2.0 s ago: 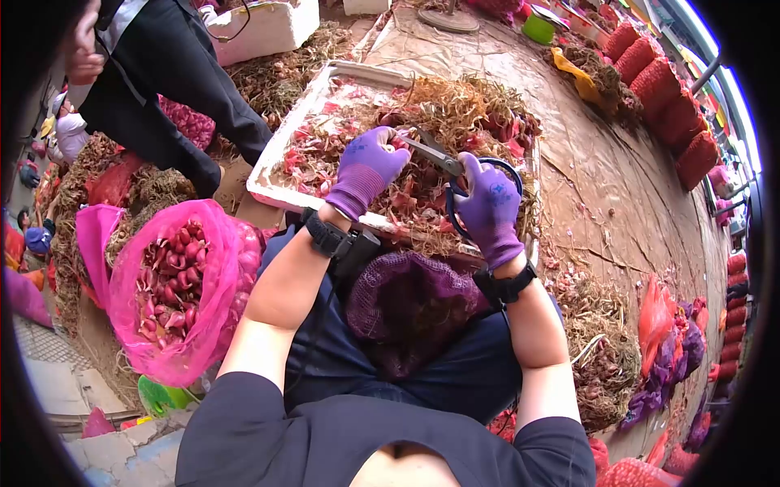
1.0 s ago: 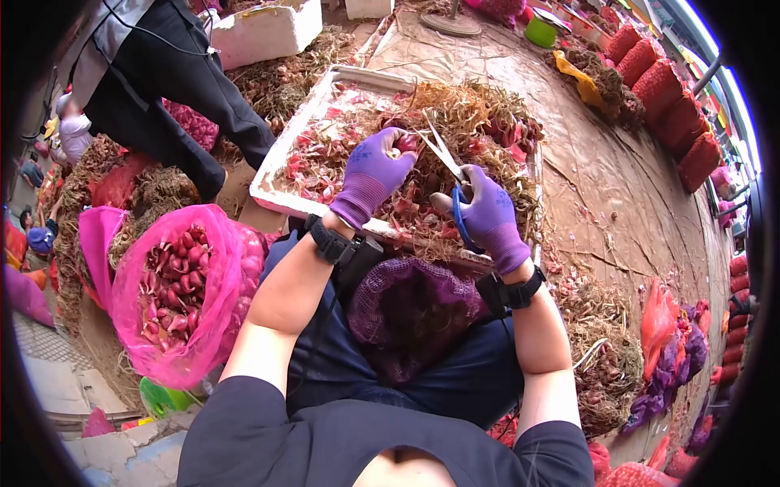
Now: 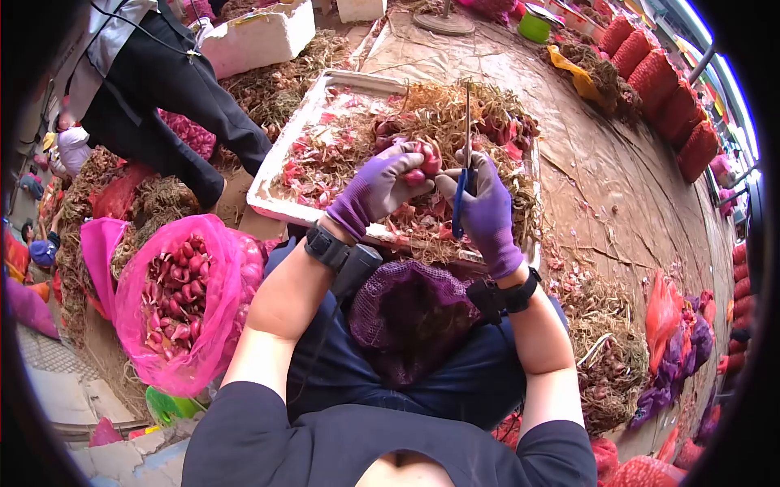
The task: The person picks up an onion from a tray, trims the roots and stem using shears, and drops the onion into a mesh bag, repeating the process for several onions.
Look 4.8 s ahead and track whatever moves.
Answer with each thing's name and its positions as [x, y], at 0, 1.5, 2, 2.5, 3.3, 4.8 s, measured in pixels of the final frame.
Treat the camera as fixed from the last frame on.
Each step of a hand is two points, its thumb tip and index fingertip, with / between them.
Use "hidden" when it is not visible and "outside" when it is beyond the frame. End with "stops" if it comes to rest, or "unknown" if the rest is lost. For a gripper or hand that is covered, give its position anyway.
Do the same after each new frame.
blue-handled shears: [467, 164] [490, 160] [484, 155] [495, 157] [486, 163] [446, 182]
small cluster of red onions: [422, 161] [446, 171] [444, 174] [452, 180] [425, 172] [413, 164]
left hand: [416, 152]/[427, 151] [453, 176]/[461, 168] [452, 176]/[457, 172] [451, 179]/[455, 159] [417, 141]/[441, 155] [403, 143]/[412, 150]
right hand: [441, 182]/[457, 160] [467, 165]/[476, 144] [458, 171]/[472, 149] [473, 167]/[477, 152] [455, 177]/[470, 143] [419, 202]/[446, 184]

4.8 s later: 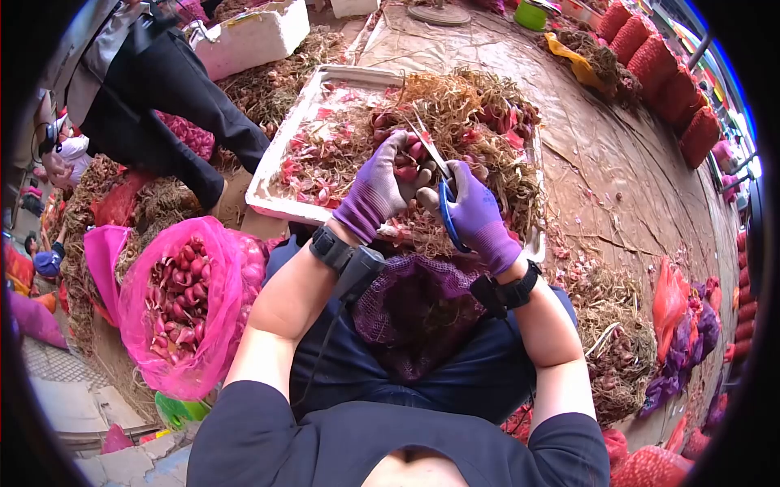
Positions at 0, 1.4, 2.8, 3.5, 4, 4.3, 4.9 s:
blue-handled shears: [446, 173] [456, 169] [497, 152] [460, 166] [462, 166] [448, 168] [485, 152]
small cluster of red onions: [412, 156] [419, 162] [445, 176] [409, 154] [408, 146] [421, 169] [451, 176]
left hand: [401, 135]/[410, 141] [411, 138]/[420, 142] [442, 157]/[457, 151] [406, 135]/[416, 134] [372, 119]/[404, 120] [405, 137]/[427, 136] [456, 170]/[465, 158]
right hand: [419, 195]/[447, 175] [429, 191]/[461, 175] [477, 165]/[478, 143] [433, 190]/[463, 174] [428, 189]/[455, 162] [436, 181]/[447, 154] [469, 165]/[479, 147]

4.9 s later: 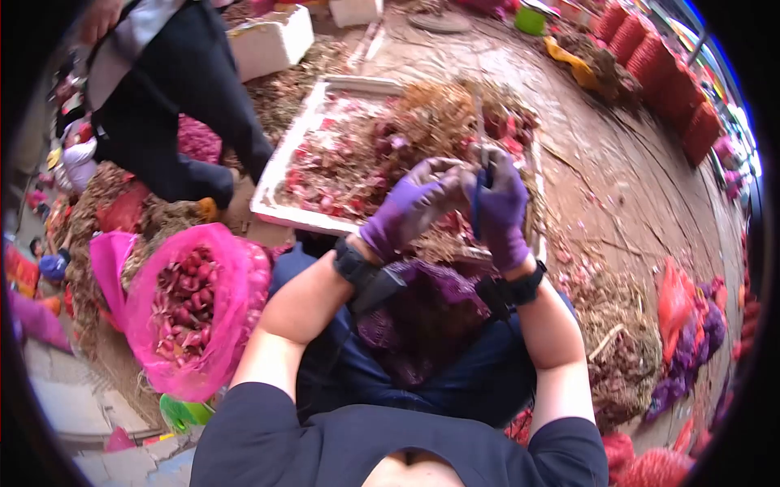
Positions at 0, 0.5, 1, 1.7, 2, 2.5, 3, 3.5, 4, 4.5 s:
blue-handled shears: [481, 158] [528, 140] [469, 162] [511, 178] [518, 185] [515, 183] [471, 176] [480, 173] [504, 172] [496, 173]
small cluster of red onions: [448, 183] [430, 171] [388, 169] [453, 201] [435, 213] [484, 201] [447, 181] [450, 185] [449, 176] [457, 189]
left hand: [453, 176]/[462, 165] [443, 178]/[440, 161] [368, 146]/[380, 152] [436, 186]/[452, 183] [425, 210]/[438, 182] [486, 201]/[490, 190] [442, 178]/[453, 189] [447, 176]/[458, 182] [437, 166]/[454, 163] [450, 195]/[462, 186]
right hand: [467, 171]/[476, 154] [499, 139]/[502, 127] [450, 162]/[446, 155] [490, 191]/[490, 165] [496, 198]/[495, 176] [493, 196]/[497, 179] [457, 184]/[463, 163] [464, 181]/[469, 164] [481, 180]/[490, 168] [475, 185]/[482, 164]

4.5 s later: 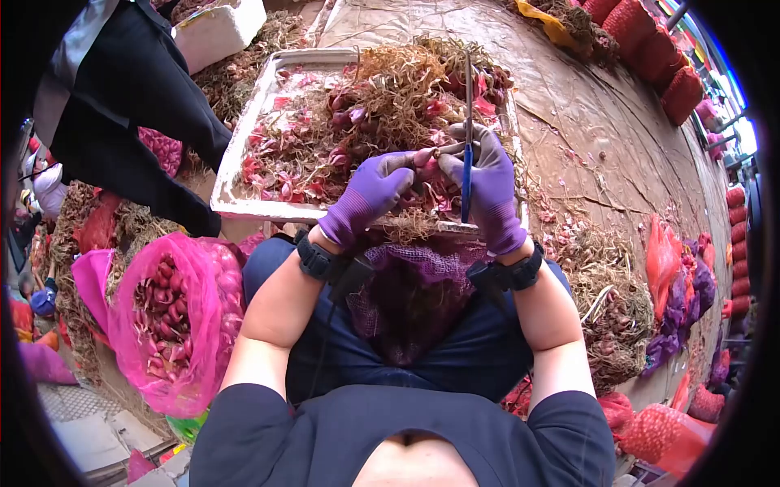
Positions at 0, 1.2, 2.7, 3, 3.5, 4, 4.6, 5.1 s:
left hand: [418, 169]/[431, 157] [418, 170]/[436, 158] [428, 173]/[424, 161] [425, 170]/[421, 159] [429, 180]/[418, 169] [429, 180]/[421, 173] stops

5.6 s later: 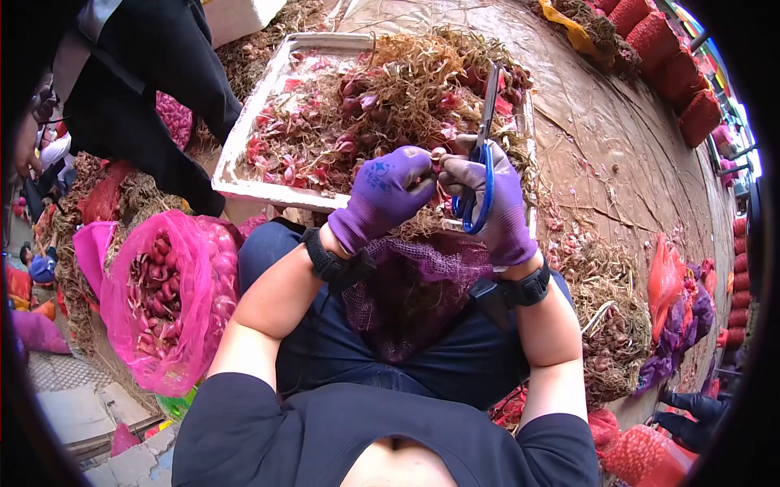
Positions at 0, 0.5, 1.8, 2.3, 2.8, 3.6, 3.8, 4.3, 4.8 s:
blue-handled shears: [480, 144] [488, 144] [481, 146] [494, 140] [492, 139] [485, 140] [478, 143] [526, 133] [494, 122]
small cluster of red onions: [438, 162] [442, 162] [434, 165] [438, 156] [433, 160] [443, 158] [444, 159] [442, 182] [303, 160]
left hand: [435, 181]/[430, 170] [435, 178]/[431, 160] [424, 171]/[422, 166] [409, 148]/[411, 148] [425, 157]/[432, 162] [443, 170]/[446, 139] [447, 176]/[451, 143] [449, 180]/[453, 181] [265, 111]/[331, 119]
right hand: [455, 159]/[460, 141] [465, 155]/[465, 137] [458, 160]/[458, 142] [476, 152]/[467, 132] [467, 160]/[460, 133] [459, 157]/[461, 135] [457, 162]/[455, 139] [497, 148]/[499, 121] [476, 123]/[457, 116]

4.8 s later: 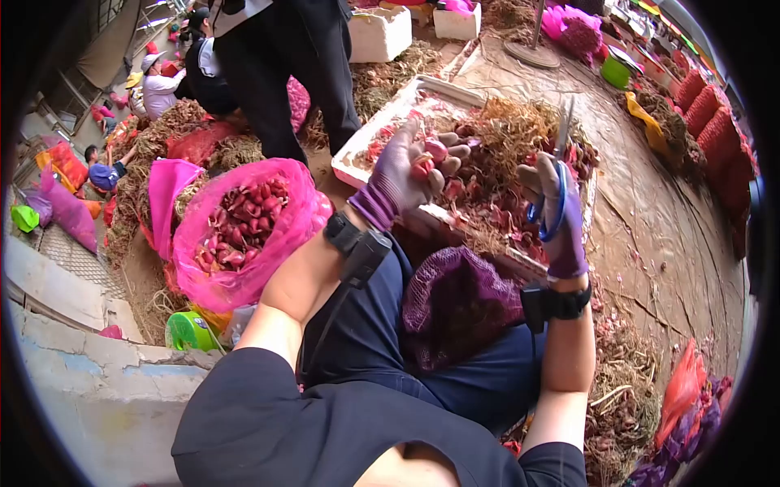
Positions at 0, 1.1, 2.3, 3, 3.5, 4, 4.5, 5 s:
blue-handled shears: [558, 164] [524, 191] [559, 163] [531, 169] [513, 179] [500, 167] [504, 167] [531, 161]
red onion with dry stem: hidden hidden hidden [467, 132] [467, 141] [478, 133] [446, 109] [497, 133]
left hand: [413, 116]/[455, 138] [229, 183]/[233, 183] [465, 148]/[465, 126] [474, 135]/[463, 123] [471, 132]/[474, 135] [486, 152]/[483, 102] [457, 119]/[442, 96] [493, 120]/[495, 129]
right hand: [546, 160]/[536, 159] [504, 185]/[504, 175] [545, 160]/[544, 156] [518, 170]/[515, 165] [505, 180]/[492, 189] [498, 161]/[477, 175] [508, 161]/[486, 172] [509, 163]/[519, 147]

